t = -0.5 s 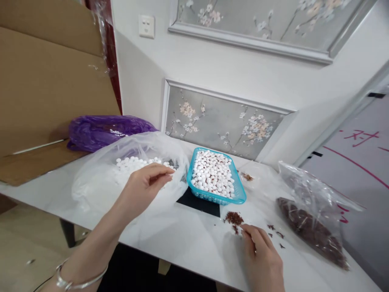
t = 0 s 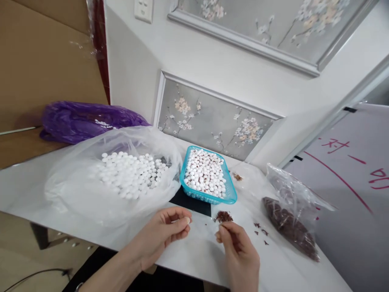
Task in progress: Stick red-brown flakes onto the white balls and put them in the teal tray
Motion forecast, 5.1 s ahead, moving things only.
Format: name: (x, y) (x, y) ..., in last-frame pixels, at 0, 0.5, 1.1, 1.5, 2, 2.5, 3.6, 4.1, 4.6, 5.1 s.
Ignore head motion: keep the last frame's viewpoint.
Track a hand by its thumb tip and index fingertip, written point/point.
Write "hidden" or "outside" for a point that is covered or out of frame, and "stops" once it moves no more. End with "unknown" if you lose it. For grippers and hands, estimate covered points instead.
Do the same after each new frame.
small white ball: (188, 220) (183, 221) (183, 224) (184, 225) (186, 227) (183, 223) (189, 228) (184, 221) (184, 221) (187, 223)
red-brown flake: hidden (191, 229) (187, 227) (187, 229) (187, 227) (186, 226) hidden (181, 221) (181, 221) hidden
left hand: (191, 220)/(192, 218) (183, 219)/(185, 218) (183, 221)/(186, 220) (184, 224)/(186, 221) (186, 227)/(188, 225) (184, 221)/(187, 221) (190, 231)/(190, 231) (184, 217)/(187, 219) (183, 217)/(187, 218) (190, 227)/(189, 224)
right hand: (223, 227)/(222, 227) (196, 230)/(193, 229) (191, 228)/(188, 236) (192, 229)/(189, 236) (190, 228)/(191, 231) (189, 227)/(188, 230) (190, 228)/(193, 231) (223, 228)/(221, 222) (223, 229)/(217, 230) (241, 231)/(234, 223)

